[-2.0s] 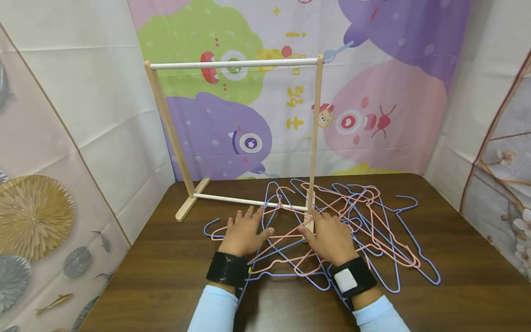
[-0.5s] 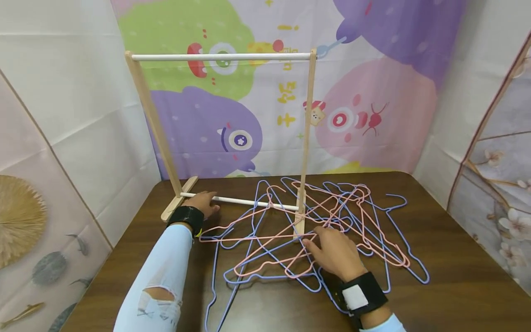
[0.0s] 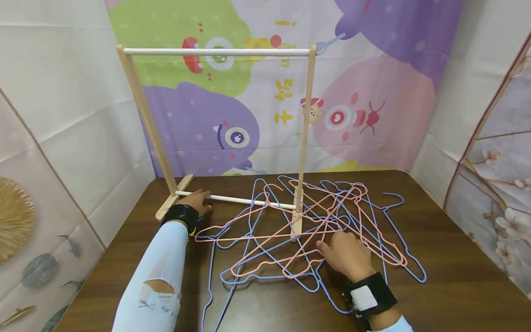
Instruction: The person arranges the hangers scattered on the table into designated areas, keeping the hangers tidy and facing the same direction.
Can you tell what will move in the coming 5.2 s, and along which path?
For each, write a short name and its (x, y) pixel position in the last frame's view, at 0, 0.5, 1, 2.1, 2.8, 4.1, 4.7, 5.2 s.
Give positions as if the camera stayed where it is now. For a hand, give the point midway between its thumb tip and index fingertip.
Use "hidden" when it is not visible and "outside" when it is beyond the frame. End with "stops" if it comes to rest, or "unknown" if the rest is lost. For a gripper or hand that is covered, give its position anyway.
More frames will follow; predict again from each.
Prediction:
pink wire hanger: (325, 232) (325, 232) (324, 233) (323, 227) (326, 228) (325, 226) (296, 231) (267, 237)
right hand: (321, 246) (333, 247) (330, 251) (326, 233) (334, 231) (324, 206) (295, 213) (269, 215)

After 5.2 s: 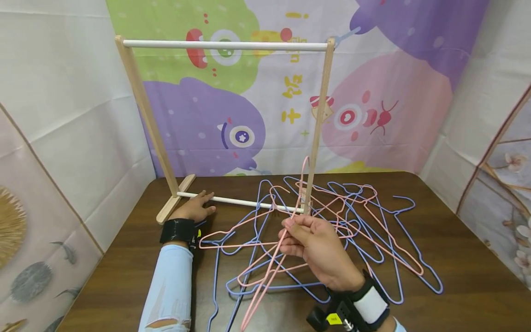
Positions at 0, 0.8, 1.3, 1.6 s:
pink wire hanger: (280, 247) (249, 239) (234, 196) (230, 169)
right hand: (280, 222) (245, 205) (225, 160) (216, 135)

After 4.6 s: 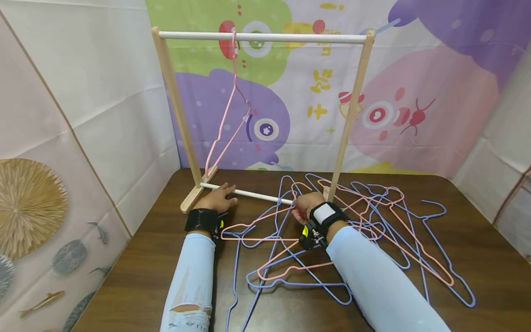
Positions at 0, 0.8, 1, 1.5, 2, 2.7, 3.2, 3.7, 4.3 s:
pink wire hanger: (287, 228) (289, 227) (288, 227) (282, 230) (269, 232) (249, 218) (258, 184) (262, 145) (259, 117)
right hand: (290, 204) (291, 204) (290, 205) (289, 201) (277, 195) (258, 177) (258, 143) (251, 100) (249, 84)

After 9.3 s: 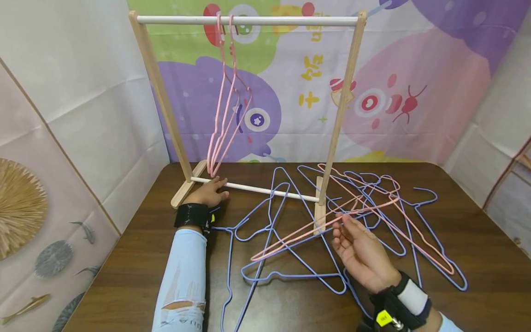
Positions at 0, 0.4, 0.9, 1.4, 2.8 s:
pink wire hanger: (325, 224) (323, 221) (313, 230) (302, 237) (263, 143)
right hand: (335, 211) (329, 205) (318, 201) (303, 199) (253, 103)

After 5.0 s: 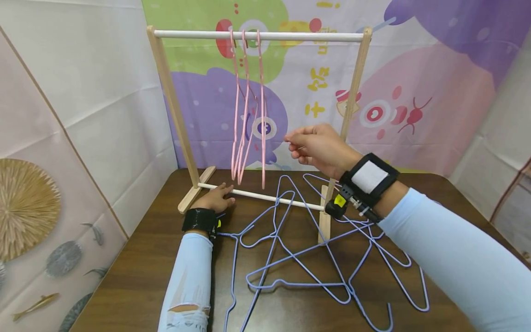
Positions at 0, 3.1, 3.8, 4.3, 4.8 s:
pink wire hanger: hidden (396, 233) (375, 224) (370, 226) (363, 231)
right hand: (282, 141) (396, 226) (371, 212) (363, 202) (353, 205)

